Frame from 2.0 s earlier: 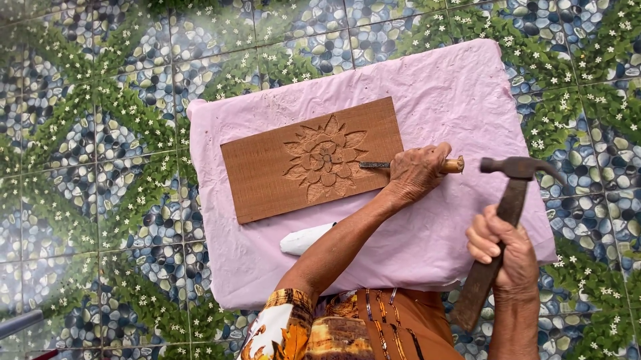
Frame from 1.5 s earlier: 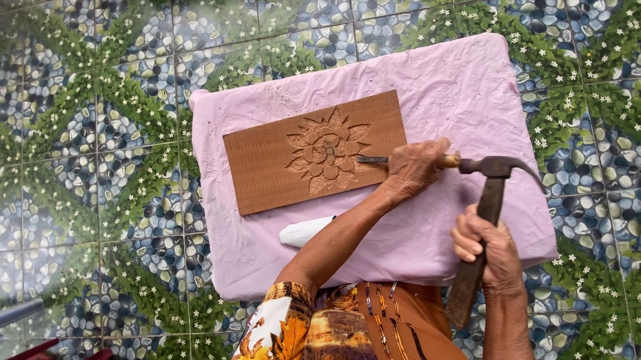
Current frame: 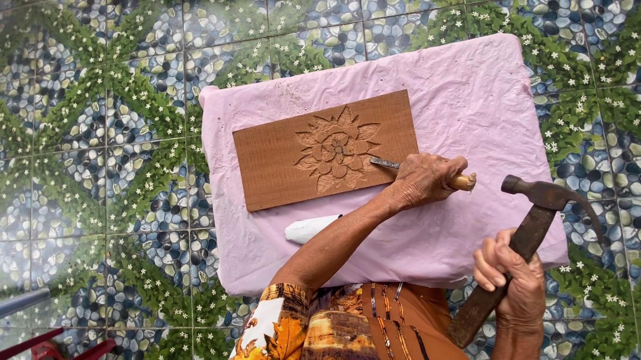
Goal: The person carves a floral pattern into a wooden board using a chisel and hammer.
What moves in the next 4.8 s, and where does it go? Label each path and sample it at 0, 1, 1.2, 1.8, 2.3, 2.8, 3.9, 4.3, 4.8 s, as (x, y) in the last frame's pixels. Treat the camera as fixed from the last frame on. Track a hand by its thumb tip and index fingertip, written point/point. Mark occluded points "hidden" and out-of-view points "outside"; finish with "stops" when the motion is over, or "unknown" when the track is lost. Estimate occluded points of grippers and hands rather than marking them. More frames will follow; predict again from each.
claw hammer with dark handle: (521, 247) (497, 253) (492, 254) (512, 255) (536, 252) (530, 254) (540, 226) (505, 183) (502, 178)
wood-handled chisel: (424, 173) (418, 175) (418, 172) (424, 182) (431, 181) (429, 181) (417, 168) (286, 160) (248, 194)
left hand: (461, 184)/(453, 172) (454, 184)/(446, 175) (453, 181)/(445, 173) (469, 193)/(454, 182) (477, 194)/(458, 183) (474, 192)/(455, 180) (461, 167)/(445, 150) (321, 142)/(310, 139) (276, 182)/(268, 178)
right hand: (494, 249)/(496, 252) (472, 253)/(479, 259) (467, 250)/(473, 252) (487, 254)/(494, 257) (504, 254)/(512, 260) (499, 254)/(506, 260) (505, 222)/(512, 230) (479, 180)/(505, 165) (478, 172)/(499, 156)

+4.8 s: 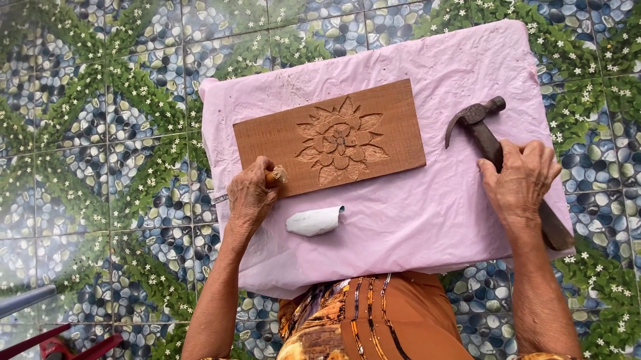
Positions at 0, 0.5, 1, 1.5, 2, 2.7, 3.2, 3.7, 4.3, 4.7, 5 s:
curled white and teal paper scrap: (314, 221) (315, 219) (376, 148) (407, 92) (459, 55) (397, 143) (389, 195) stops
right hand: (481, 161)/(503, 144) (332, 211)/(315, 204) (388, 146)/(390, 143) (428, 97)/(425, 97) (452, 59)/(469, 65) (403, 150)/(407, 135) (386, 149)/(383, 143) (370, 145)/(378, 147) (382, 143)/(379, 144) (378, 149)/(378, 148) (375, 150)/(377, 151)

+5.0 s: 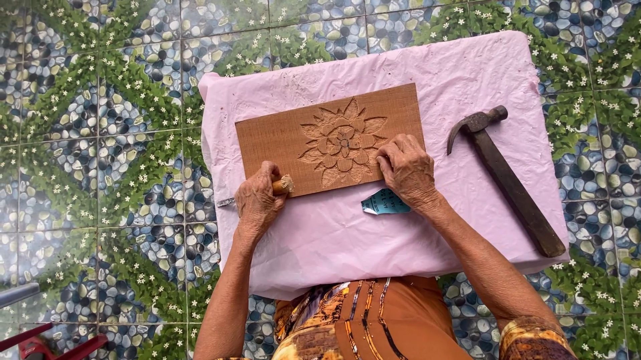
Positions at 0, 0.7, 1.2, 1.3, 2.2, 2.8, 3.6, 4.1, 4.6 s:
claw hammer with dark handle: (505, 175) (505, 175) (505, 175) (505, 175) (505, 175) (505, 175) (503, 177) (544, 195) (533, 237)
wood-handled chisel: (254, 195) (255, 195) (256, 194) (255, 194) (256, 194) (257, 194) (279, 188) (410, 194) (428, 191)
left hand: (286, 182)/(275, 177) (286, 184)/(276, 176) (285, 185)/(276, 176) (285, 186)/(276, 176) (286, 185)/(277, 176) (288, 183)/(277, 177) (308, 179)/(303, 178) (451, 205)/(443, 199) (466, 209)/(461, 197)
right hand: (379, 156)/(381, 157) (377, 155)/(385, 156) (384, 157)/(385, 153) (387, 156)/(385, 153) (377, 153)/(382, 154) (384, 156)/(379, 159) (482, 170)/(509, 163) (527, 190)/(521, 186) (506, 242)/(506, 231)

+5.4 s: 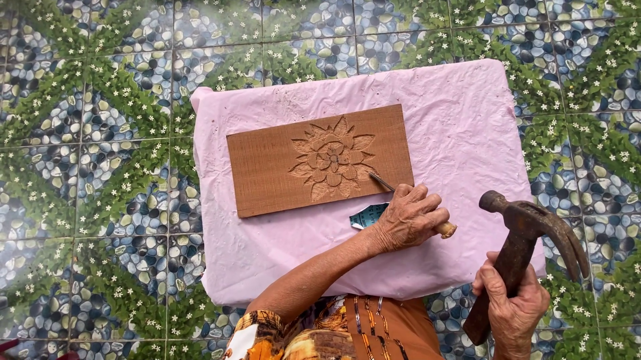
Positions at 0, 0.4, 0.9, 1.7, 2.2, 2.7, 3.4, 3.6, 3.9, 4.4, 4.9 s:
claw hammer with dark handle: (513, 260) (517, 269) (513, 275) (485, 279) (500, 282) (500, 282) (482, 284) (489, 285) (473, 279) (477, 279) (477, 284)
left hand: (450, 214)/(433, 219) (454, 212)/(437, 203) (447, 218)/(436, 209) (445, 221)/(433, 211) (441, 217)/(431, 209) (443, 221)/(431, 212) (445, 219)/(434, 209) (443, 219)/(433, 209) (433, 219)/(434, 207) (433, 217)/(430, 207) (444, 217)/(435, 208)
right hand: (487, 264)/(489, 256) (490, 271)/(497, 255) (479, 273)/(495, 261) (458, 278)/(469, 270) (468, 274)/(469, 281) (469, 272)/(471, 279) (456, 279)/(460, 279) (462, 281)/(468, 281) (451, 277)/(458, 274) (456, 277)/(457, 279) (456, 281)/(457, 280)

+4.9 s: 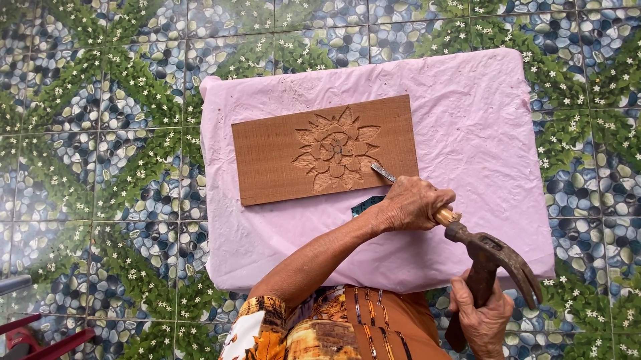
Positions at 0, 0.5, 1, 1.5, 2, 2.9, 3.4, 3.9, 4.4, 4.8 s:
claw hammer with dark handle: (479, 282) (486, 286) (501, 287) (485, 277) (486, 281) (478, 272) (483, 269) (511, 273) (534, 278) (523, 266)
wood-handled chisel: (413, 193) (413, 192) (414, 187) (410, 187) (416, 192) (412, 184) (412, 185) (411, 182) stops
left hand: (449, 212)/(440, 203) (445, 213)/(439, 201) (440, 207)/(438, 198) (449, 206)/(432, 197) (455, 209)/(442, 202) (443, 203)/(437, 192) (439, 202)/(437, 191) (440, 199)/(436, 189) (442, 198)/(434, 189) (441, 197)/(431, 188)
right hand: (458, 278)/(459, 277) (460, 282)/(463, 281) (467, 275)/(467, 281) (460, 270)/(462, 275) (463, 275)/(465, 281) (460, 269)/(461, 271) (461, 262)/(462, 267) (483, 265)/(480, 274) (508, 265)/(495, 278) (516, 268)/(497, 265)

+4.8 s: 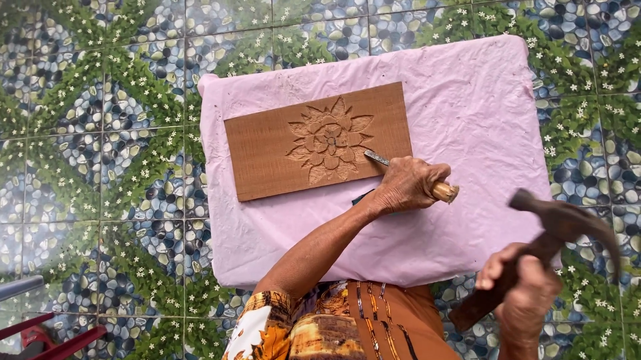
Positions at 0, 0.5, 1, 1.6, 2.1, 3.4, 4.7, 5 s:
claw hammer with dark handle: (529, 260) (509, 257) (530, 260) (481, 248) (491, 253) (424, 170) (477, 215) (474, 216)
wood-handled chisel: (410, 174) (411, 177) (413, 176) (408, 169) (408, 172) (227, 172) (486, 190) (479, 182)
wooden board with carved flower: (319, 141) (319, 141) (319, 141) (319, 141) (319, 141) (319, 138) (372, 140) (372, 140)
left hand: (445, 190)/(435, 181) (447, 194)/(437, 184) (457, 191)/(439, 182) (444, 182)/(436, 174) (443, 183)/(432, 174) (249, 147)/(233, 148) (529, 210)/(518, 193) (518, 199)/(508, 185)
right hand: (521, 261)/(502, 258) (487, 250)/(490, 248) (506, 251)/(507, 246) (473, 243)/(470, 241) (482, 243)/(475, 242) (407, 146)/(411, 142) (476, 188)/(469, 196) (476, 191)/(468, 205)

